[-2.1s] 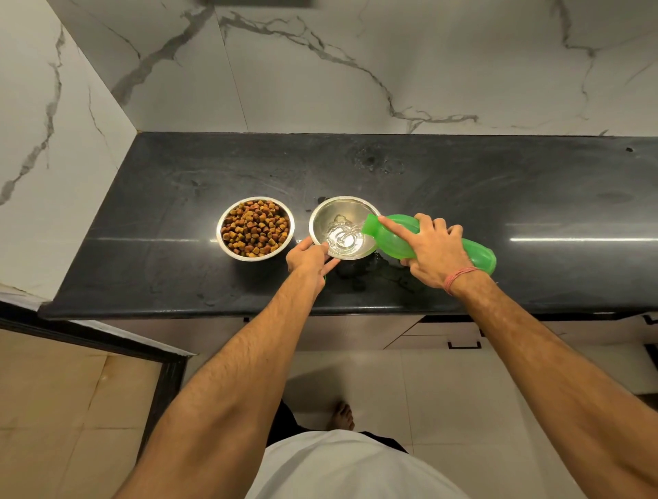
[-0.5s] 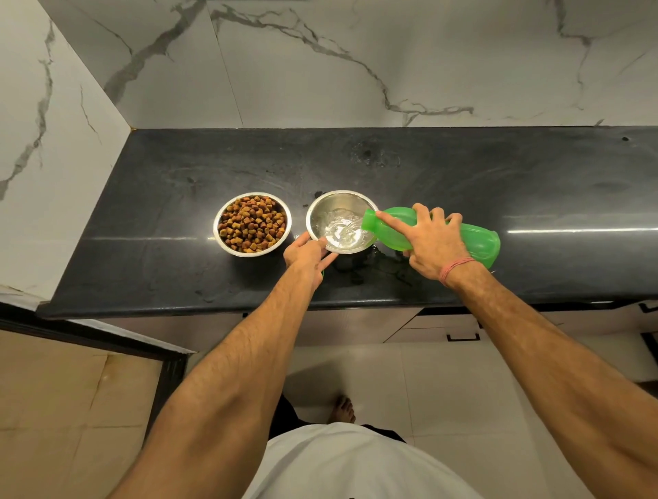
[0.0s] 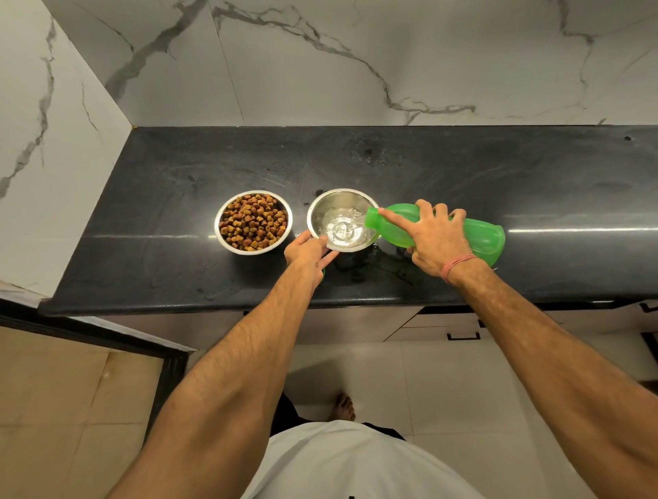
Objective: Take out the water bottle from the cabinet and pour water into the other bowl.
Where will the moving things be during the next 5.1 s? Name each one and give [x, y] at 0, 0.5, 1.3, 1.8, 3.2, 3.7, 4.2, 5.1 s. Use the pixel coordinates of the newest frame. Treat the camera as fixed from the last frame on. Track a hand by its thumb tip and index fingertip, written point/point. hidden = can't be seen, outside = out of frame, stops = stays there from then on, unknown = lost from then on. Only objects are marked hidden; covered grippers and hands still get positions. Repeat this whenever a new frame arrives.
green plastic water bottle: [437, 231] [435, 230] [435, 226] [436, 224] [439, 210] [439, 200] [433, 206] [410, 217]
green bottle cap: hidden hidden hidden hidden hidden hidden [318, 276] [334, 277]
left hand: [327, 241]/[320, 233] [327, 243]/[320, 233] [326, 244]/[319, 233] [327, 243]/[320, 232] [327, 243]/[319, 233] [328, 244]/[319, 234] [330, 259]/[321, 238] [345, 267]/[332, 256]
right hand: [411, 253]/[383, 207] [410, 251]/[381, 207] [411, 248]/[379, 204] [414, 247]/[379, 203] [420, 231]/[376, 201] [421, 220]/[375, 195] [416, 225]/[370, 196] [391, 230]/[431, 182]

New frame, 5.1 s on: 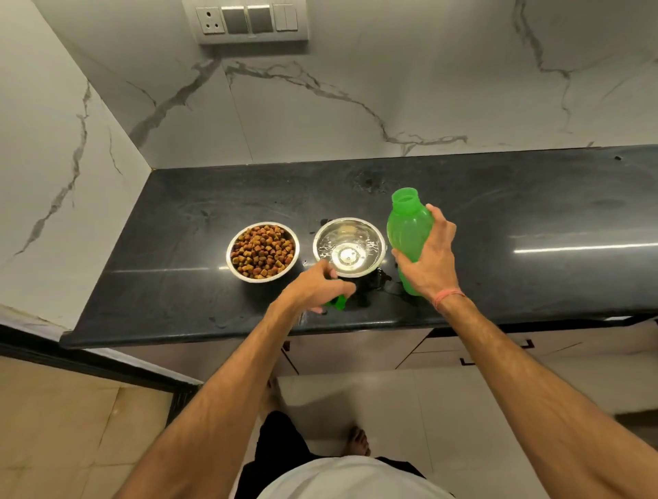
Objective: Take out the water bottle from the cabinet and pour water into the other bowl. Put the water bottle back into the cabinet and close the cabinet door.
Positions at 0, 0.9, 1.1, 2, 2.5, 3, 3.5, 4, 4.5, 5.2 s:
green plastic water bottle: [410, 241] [436, 246] [434, 244] [433, 243] [432, 245] [432, 247] [434, 232] [429, 248] [433, 224] outside
green bottle cap: [340, 300] [457, 192] [453, 193] [448, 202] [448, 204] [447, 206] [445, 205] [448, 203] [448, 175] outside
left hand: [350, 290]/[338, 281] [453, 207]/[453, 185] [441, 211]/[450, 184] [440, 220]/[436, 197] [463, 221]/[435, 179] [457, 231]/[446, 186] [468, 228]/[444, 204] [459, 224]/[448, 201] [402, 265]/[391, 222] [435, 41]/outside
right hand: [393, 253]/[427, 208] [408, 251]/[456, 208] [409, 251]/[450, 211] [415, 255]/[442, 222] [406, 258]/[444, 215] [408, 257]/[445, 219] [401, 250]/[433, 226] [409, 266]/[447, 218] [411, 241]/[461, 194] outside

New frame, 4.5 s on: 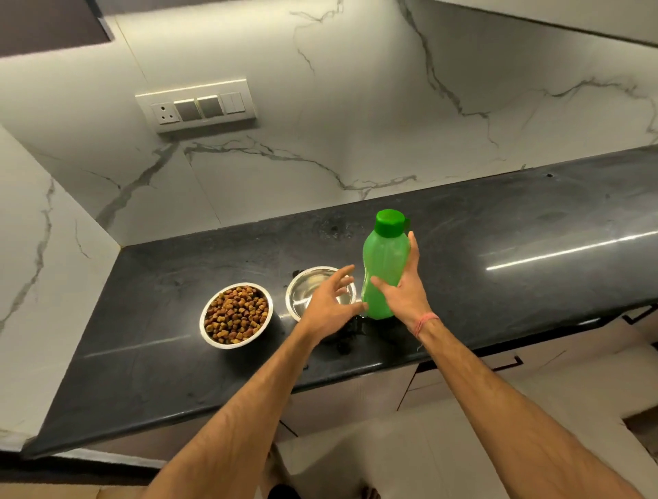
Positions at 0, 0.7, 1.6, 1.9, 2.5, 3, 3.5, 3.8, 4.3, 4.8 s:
green plastic water bottle: [385, 268] outside outside outside outside stops
green bottle cap: [390, 221] outside outside outside outside stops
left hand: [369, 307]/[353, 267] [347, 120]/[308, 61] outside outside outside outside outside unknown
right hand: [373, 283]/[410, 233] [330, 49]/outside outside outside outside outside unknown

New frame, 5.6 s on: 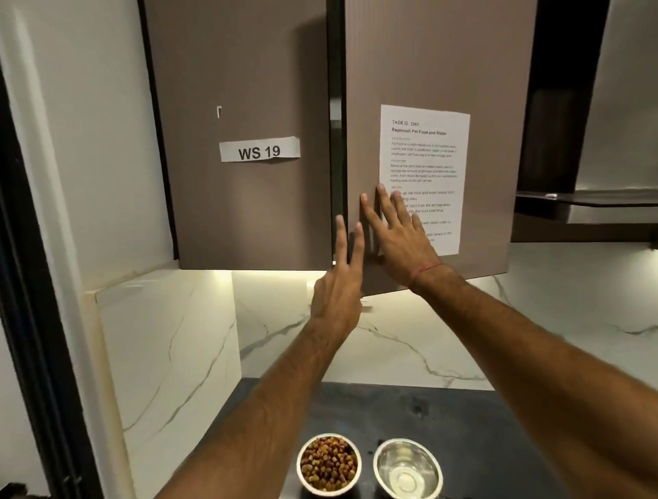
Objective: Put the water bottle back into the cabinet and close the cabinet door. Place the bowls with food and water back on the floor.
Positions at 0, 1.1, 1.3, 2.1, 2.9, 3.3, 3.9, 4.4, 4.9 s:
steel bowl of pet kibble: [329, 464] [329, 464] [329, 464] [329, 464] [329, 459] [329, 460] [296, 493] outside outside
steel water bowl: [407, 470] [407, 470] [407, 470] [407, 470] [412, 484] [410, 483] [390, 491] outside outside
brown cabinet door with instruction sheet: [434, 139] [425, 161] [427, 167] [420, 248] hidden hidden hidden hidden hidden
left hand: [357, 294]/[356, 225] [339, 271]/[339, 221] [336, 271]/[339, 221] [328, 382]/[335, 335] [313, 488]/[308, 465] [317, 494]/[310, 466] outside outside outside
right hand: [366, 256]/[367, 195] [356, 244]/[366, 209] [356, 246]/[366, 209] [403, 365]/[408, 331] [416, 491]/[429, 467] [418, 496]/[423, 471] outside/[406, 483] outside outside

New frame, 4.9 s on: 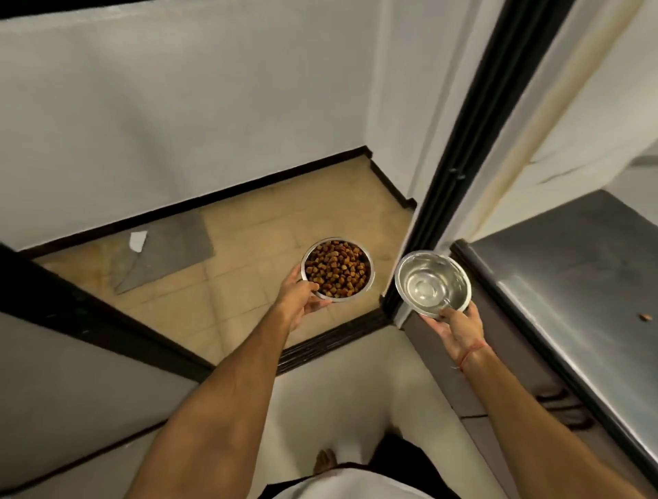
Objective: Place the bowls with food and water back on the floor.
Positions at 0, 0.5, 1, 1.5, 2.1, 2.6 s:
steel bowl of pet kibble: [337, 269] [274, 214] [250, 153] [234, 138] [246, 158] [257, 193]
steel water bowl: [433, 284] [343, 202] [306, 146] [287, 123] [282, 146] [286, 180]
left hand: [317, 293]/[312, 264] [263, 241]/[253, 221] [247, 177]/[233, 166] [233, 152]/[219, 149] [249, 169]/[237, 168] [259, 201]/[249, 200]
right hand: [432, 311]/[449, 292] [354, 222]/[364, 204] [316, 161]/[322, 148] [296, 137]/[303, 128] [289, 156]/[293, 150] [289, 187]/[294, 182]

